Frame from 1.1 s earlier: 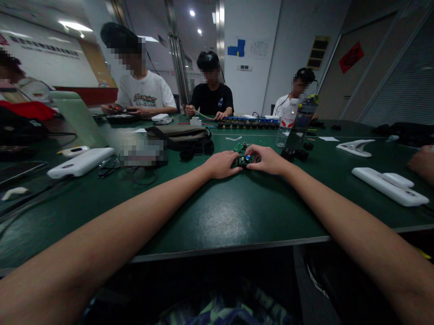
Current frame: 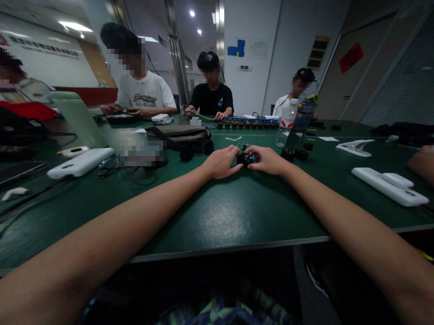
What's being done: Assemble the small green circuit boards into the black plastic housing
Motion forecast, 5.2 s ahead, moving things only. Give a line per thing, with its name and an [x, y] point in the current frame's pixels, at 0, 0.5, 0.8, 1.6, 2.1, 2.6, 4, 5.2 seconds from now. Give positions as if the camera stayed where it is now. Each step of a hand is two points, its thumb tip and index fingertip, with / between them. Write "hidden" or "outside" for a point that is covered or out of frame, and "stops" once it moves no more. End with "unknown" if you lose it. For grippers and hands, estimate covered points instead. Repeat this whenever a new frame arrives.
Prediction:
green circuit board with blue knob: [249, 159] [251, 158] [252, 158] [252, 162] [259, 157] [255, 159] [250, 161] [243, 165]
left hand: [242, 166]/[240, 156] [242, 165]/[240, 156] [241, 166]/[239, 155] [239, 164]/[239, 155] [235, 165]/[238, 154] [234, 166]/[241, 154] [236, 164]/[236, 156] [244, 172]/[239, 168]
right hand: [248, 168]/[243, 156] [251, 167]/[246, 158] [251, 167]/[246, 158] [254, 166]/[251, 163] [258, 159]/[257, 157] [257, 164]/[253, 159] [251, 168]/[251, 162] [266, 157]/[260, 156]

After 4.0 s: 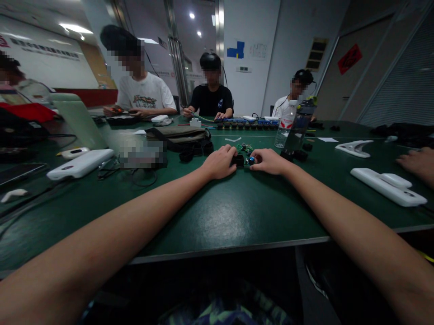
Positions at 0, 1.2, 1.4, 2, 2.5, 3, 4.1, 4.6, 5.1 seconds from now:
black plastic housing: hidden [267, 163] [265, 161] [252, 163] stops
left hand: [235, 165]/[236, 157] [244, 173]/[239, 168] [243, 173]/[239, 168] [239, 169]/[238, 169] [239, 170]/[239, 168] [244, 174]/[239, 168] stops
right hand: [251, 168]/[251, 163] [266, 158]/[260, 156] [265, 165]/[261, 164] [252, 167]/[247, 165] [247, 170]/[246, 166] [245, 167]/[244, 164] [248, 173]/[245, 166] stops

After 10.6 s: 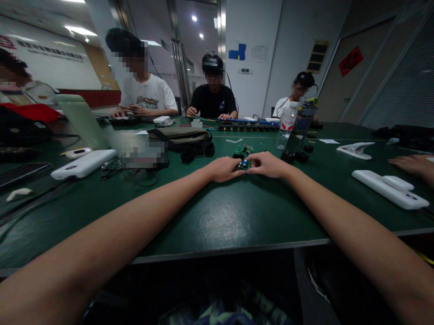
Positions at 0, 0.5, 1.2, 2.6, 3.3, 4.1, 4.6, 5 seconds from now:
right hand: [246, 174]/[242, 165] [246, 173]/[243, 166] [246, 173]/[243, 165] [248, 173]/[244, 165] [247, 173]/[244, 166] [248, 174]/[246, 167] [246, 172]/[253, 172] [245, 169]/[253, 173]

